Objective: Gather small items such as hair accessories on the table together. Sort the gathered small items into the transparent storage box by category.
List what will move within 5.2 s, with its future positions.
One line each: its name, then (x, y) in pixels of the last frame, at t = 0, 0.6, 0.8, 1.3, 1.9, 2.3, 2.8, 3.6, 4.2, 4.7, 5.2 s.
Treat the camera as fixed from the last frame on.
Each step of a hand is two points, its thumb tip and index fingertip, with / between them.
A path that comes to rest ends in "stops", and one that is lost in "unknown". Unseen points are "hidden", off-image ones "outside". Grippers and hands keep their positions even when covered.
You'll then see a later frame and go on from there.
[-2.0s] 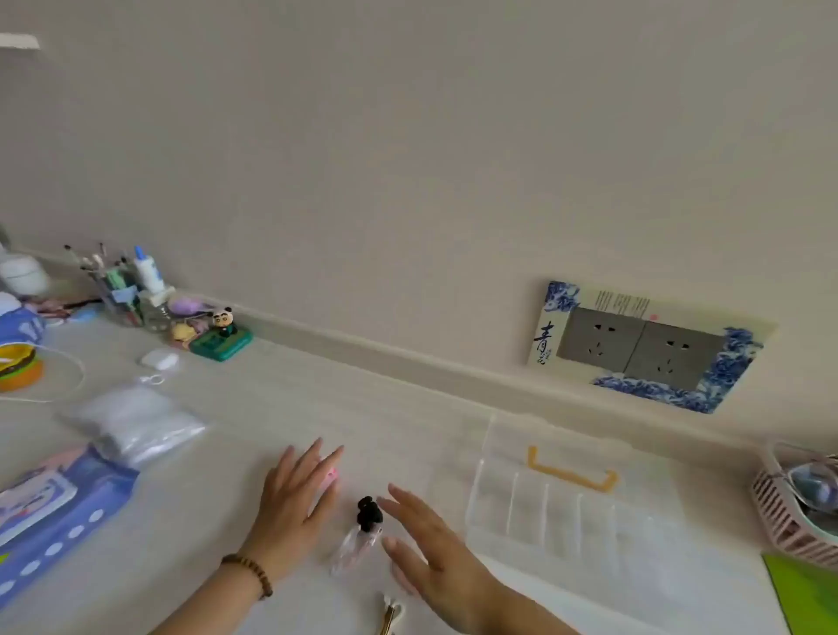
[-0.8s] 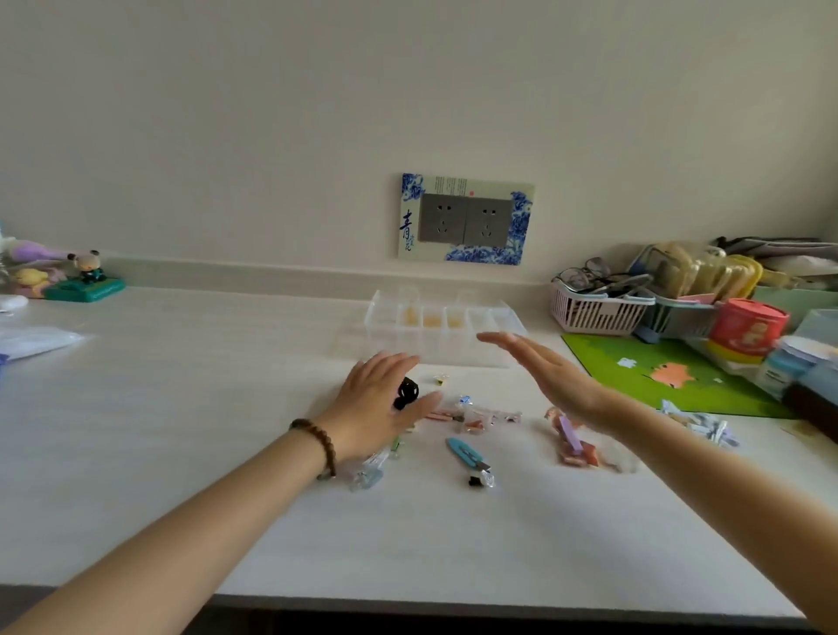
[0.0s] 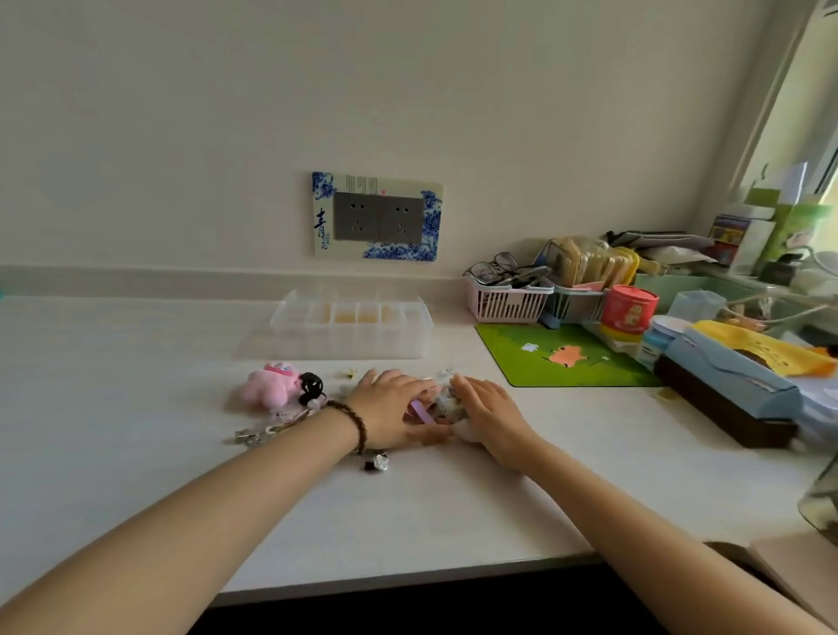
pink plush hair clip: (272, 388) (298, 389) (302, 382) (305, 388) (308, 376) stops
black claw clip: (310, 388) (321, 390) (335, 398) stops
blue and cream bow clip: (448, 403) hidden hidden hidden (403, 401) (403, 401) (404, 413) (425, 399) (415, 309) (404, 324) (396, 328)
long white fluffy clip: (466, 429) (422, 438) (417, 440) (407, 446) (394, 455) stops
white fluffy clip: (454, 390) (383, 393) (359, 394) (363, 400) (367, 406) stops
teal oval hair clip: (339, 451) (339, 451) (339, 451) (348, 474) stops
colorful bow with purple clip: (423, 411) (364, 420) (351, 443) (331, 442) stops
ornate silver claw clip: (250, 436) (256, 443) (253, 450) (259, 453) (266, 456) stops
gold hairpin with white loop: (271, 426) (298, 427) (296, 428) (290, 429) (283, 431) stops
left hand: (448, 429)/(437, 381) (316, 357)/(310, 387) (334, 372)/(334, 353) (343, 475)/(325, 378) (295, 323)/(308, 307) (302, 325)/(324, 322) (295, 341)/(314, 328) (364, 358)/(378, 333) (351, 345)/(369, 316) (348, 352)/(365, 329) (351, 352)/(365, 330)
right hand: (454, 390)/(449, 379) (381, 351)/(372, 373) (368, 358)/(366, 363) (377, 447)/(350, 409) (348, 348)/(330, 366) (370, 337)/(341, 356) (407, 401)/(399, 390) (433, 421)/(436, 410) (423, 303)/(428, 306) (393, 327)/(402, 318) (415, 299)/(408, 329)

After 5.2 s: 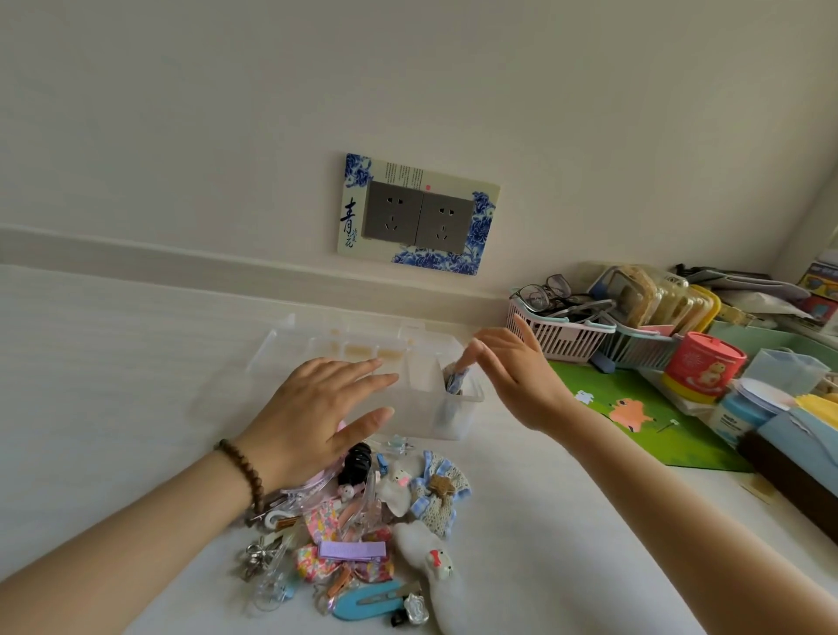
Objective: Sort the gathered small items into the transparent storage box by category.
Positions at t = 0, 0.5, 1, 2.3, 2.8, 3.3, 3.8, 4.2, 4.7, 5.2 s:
blue and cream bow clip: (453, 384) (454, 429) stops
blue and cream bow clip: (440, 490) (440, 490) (447, 487) (460, 365) (450, 378) (456, 375) stops
long white fluffy clip: (435, 567) (435, 567) (435, 567) (435, 567) (435, 567) (435, 567) (443, 562) (435, 356) (423, 373) (423, 394)
left hand: (388, 411)/(402, 370) (399, 438)/(405, 376) (397, 446)/(402, 381) (400, 447)/(405, 379) (399, 444)/(406, 379) (393, 436)/(402, 372) (337, 436)/(350, 379) (336, 433)/(354, 379) stops
right hand: (474, 339)/(452, 369) (452, 446)/(446, 440) (429, 502)/(454, 459) (444, 374)/(450, 349) (453, 373)/(438, 383) (450, 418)/(437, 400) (415, 559)/(427, 527) (445, 335)/(455, 338) (421, 350)/(424, 357) (391, 475)/(409, 426)

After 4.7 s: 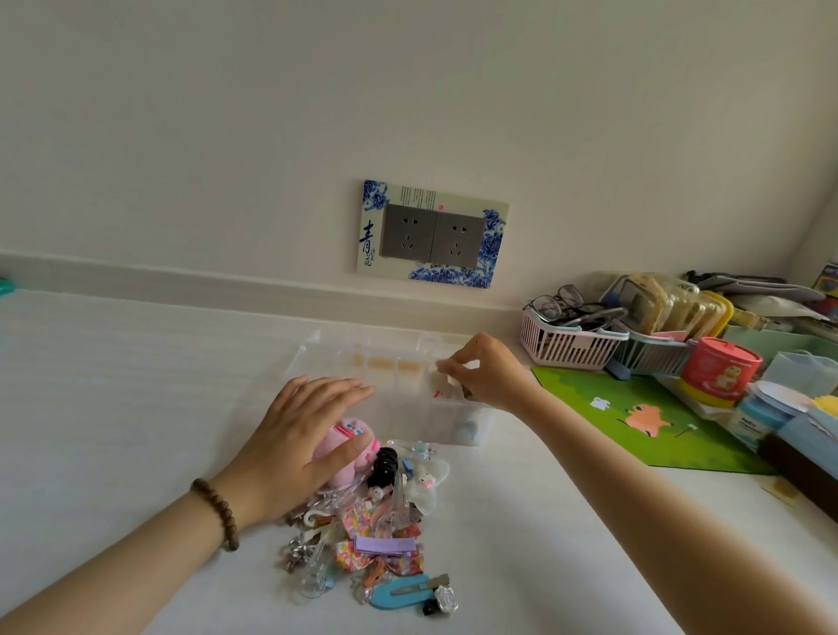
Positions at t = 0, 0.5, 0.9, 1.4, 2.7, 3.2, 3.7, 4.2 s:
pink plush hair clip: (346, 452) (346, 452) (346, 452) (346, 452) (346, 452) (332, 450) (313, 362) (306, 356)
long white fluffy clip: (443, 382) (444, 401) (444, 401) (444, 401) hidden hidden hidden hidden
white fluffy clip: (426, 482) (426, 482) (432, 482) (450, 496) (444, 381) (440, 390) hidden hidden
left hand: (366, 434)/(379, 386) (365, 434)/(379, 388) (366, 436)/(378, 388) (366, 435)/(377, 388) (363, 432)/(376, 382) (352, 475)/(352, 421) (333, 382)/(311, 353) (298, 380)/(302, 361)
right hand: (440, 360)/(443, 367) (417, 477)/(432, 432) (411, 494)/(437, 442) (428, 505)/(446, 479) (441, 358)/(438, 360) (362, 445)/(371, 446) (334, 365)/(347, 345) (306, 338)/(313, 336)

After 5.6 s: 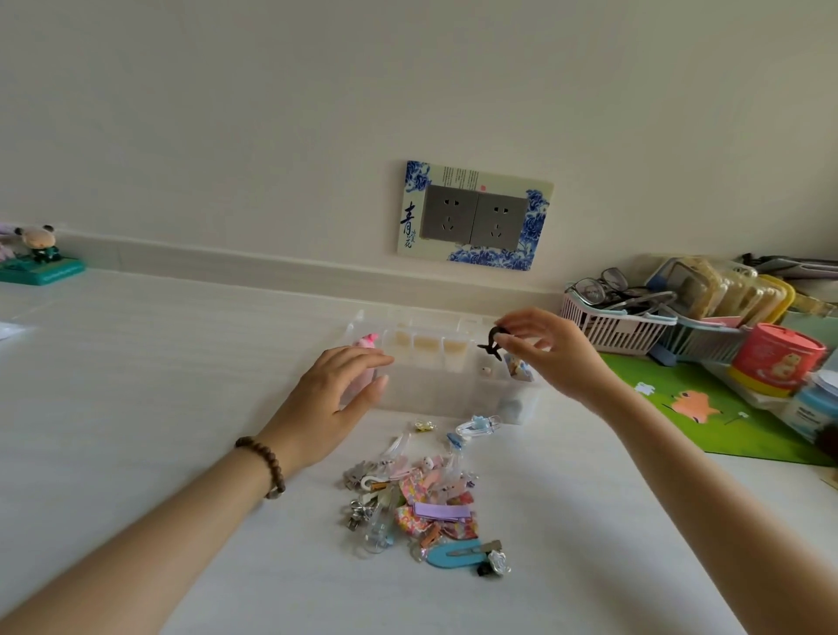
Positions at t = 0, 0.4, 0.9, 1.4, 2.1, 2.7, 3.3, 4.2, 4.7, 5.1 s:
black claw clip: (495, 342) (490, 365) stops
pale blue and white clip: (475, 427) (475, 427) (475, 427) (475, 427) (480, 351) hidden hidden hidden hidden hidden
tiny blue clip: (454, 440) (454, 440) (454, 440) (454, 440) (454, 440) (454, 440) (465, 440) (438, 417) (421, 404) (421, 404)
left hand: (383, 378)/(396, 356) (386, 379)/(397, 358) (386, 378)/(397, 358) (401, 388)/(410, 356) (399, 386)/(410, 365) stops
right hand: (495, 339)/(494, 328) (482, 368)/(487, 360) (498, 333)/(484, 357) (484, 412)/(476, 395) (481, 358)/(473, 329) (461, 356)/(447, 342) (465, 430)/(452, 434) (431, 349)/(428, 348) (441, 448)/(447, 447) (451, 445)/(455, 437)

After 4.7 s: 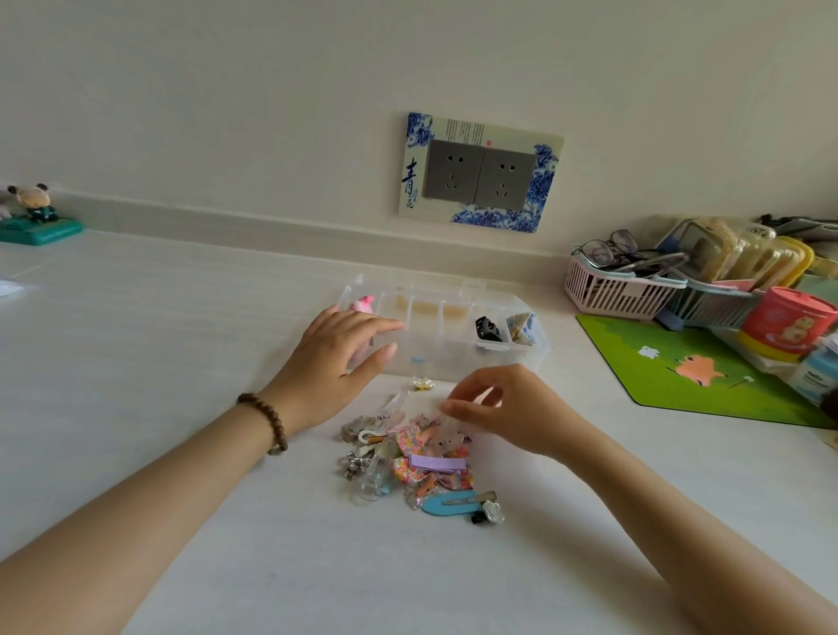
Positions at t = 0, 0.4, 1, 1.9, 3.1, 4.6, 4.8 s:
long clear hair clip: (452, 433) (458, 426) (456, 322) hidden hidden (451, 327) (451, 327)
right hand: (438, 404)/(445, 404) (448, 402)/(453, 395) (452, 305)/(457, 303) (381, 427)/(373, 407) (436, 347)/(430, 345) (464, 420)/(461, 406) (462, 431)/(464, 422)

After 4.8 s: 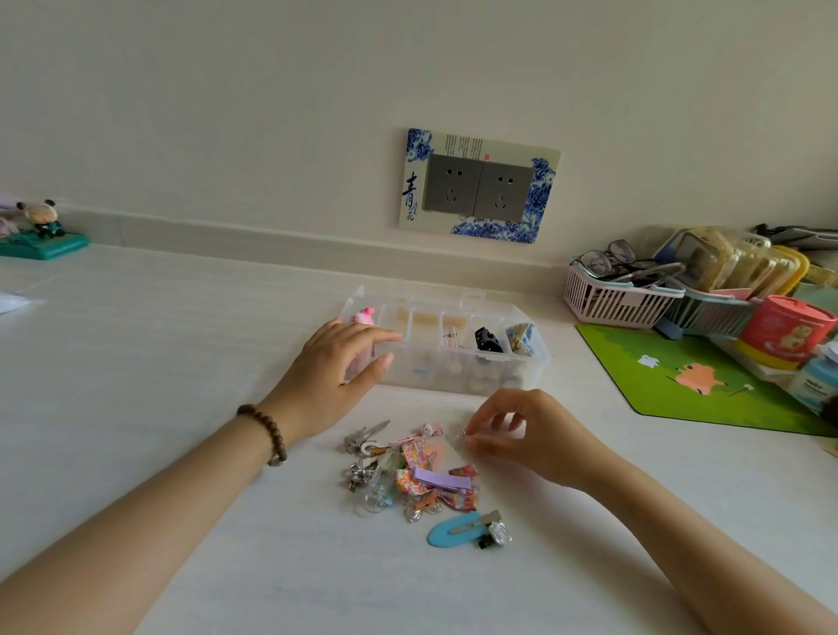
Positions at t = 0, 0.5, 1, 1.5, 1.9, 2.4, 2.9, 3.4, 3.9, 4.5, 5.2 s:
small clear beaded clip: (462, 437) (424, 309) hidden hidden hidden hidden hidden hidden hidden hidden hidden
thin pink decorated hairpin: (422, 433) (422, 433) (422, 433) (434, 388) (452, 320) hidden hidden hidden hidden hidden hidden
pointed metal hair clip: (367, 433) (367, 433) (367, 433) (367, 433) (367, 433) (367, 433) (353, 442) (354, 438) (424, 307) hidden hidden
clear clip with blue ornament: (380, 488) (380, 488) (380, 488) (380, 488) (380, 488) (380, 488) (380, 488) (380, 488) (380, 488) (386, 483) (416, 375)
left hand: (392, 353)/(404, 333) (391, 354)/(404, 332) (390, 352)/(403, 331) (390, 354)/(403, 333) (388, 353)/(402, 332) (385, 348)/(400, 332) (350, 332)/(367, 324) (351, 332)/(369, 330) (353, 333)/(371, 334) (355, 334)/(371, 335) (360, 338)/(374, 332)
right hand: (464, 442)/(465, 432) (425, 312)/(431, 308) (429, 420)/(426, 406) (449, 396)/(457, 394) (448, 294)/(457, 287) (419, 324)/(415, 319) (345, 441)/(351, 433) (353, 439)/(354, 431) (426, 287)/(433, 285) (394, 489)/(373, 460) (415, 368)/(410, 346)

